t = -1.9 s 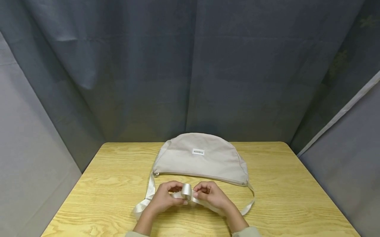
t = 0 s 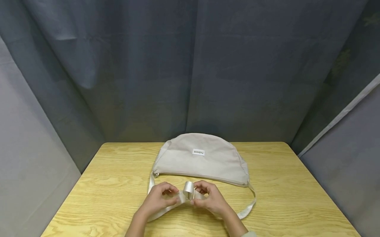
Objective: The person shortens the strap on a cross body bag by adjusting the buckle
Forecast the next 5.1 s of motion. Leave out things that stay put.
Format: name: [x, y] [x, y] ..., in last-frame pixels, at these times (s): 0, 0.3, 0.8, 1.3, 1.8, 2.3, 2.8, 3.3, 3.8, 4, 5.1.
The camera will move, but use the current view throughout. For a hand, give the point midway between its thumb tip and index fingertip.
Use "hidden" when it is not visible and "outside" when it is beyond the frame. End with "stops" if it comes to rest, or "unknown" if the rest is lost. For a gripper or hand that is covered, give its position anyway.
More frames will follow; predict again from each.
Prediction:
left hand: [185, 194] [187, 196] [180, 195] [179, 196] [187, 195] [178, 194] [188, 194] [189, 193] [177, 195] [180, 194] [194, 195]

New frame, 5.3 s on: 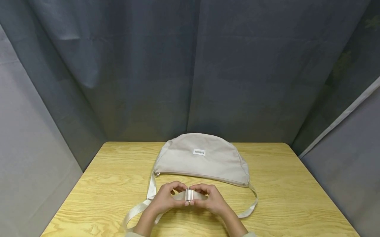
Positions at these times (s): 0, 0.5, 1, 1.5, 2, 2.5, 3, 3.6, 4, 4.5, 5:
right hand: [195, 193] [196, 193] [202, 191] [209, 193] [205, 192] [205, 192] [200, 193] [204, 192] [200, 190] [206, 192] [201, 190]

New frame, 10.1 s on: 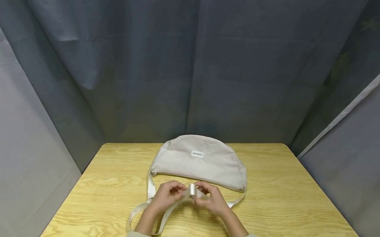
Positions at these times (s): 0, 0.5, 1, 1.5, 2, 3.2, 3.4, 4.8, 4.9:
left hand: [190, 190] [182, 189] [190, 191] [194, 193] [192, 192] [185, 190] [192, 191] stops
right hand: [198, 191] [200, 190] [198, 192] [198, 192] [199, 192] [199, 192] [199, 192] [209, 195] [210, 195]

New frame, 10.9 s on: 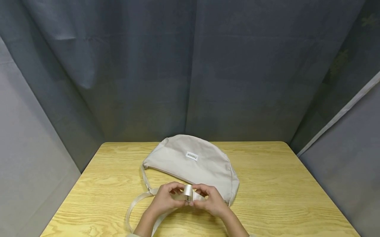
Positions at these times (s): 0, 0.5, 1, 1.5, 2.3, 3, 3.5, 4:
left hand: [193, 194] [190, 194] [187, 194] [179, 194] [192, 193] [183, 193] [193, 192] [184, 189]

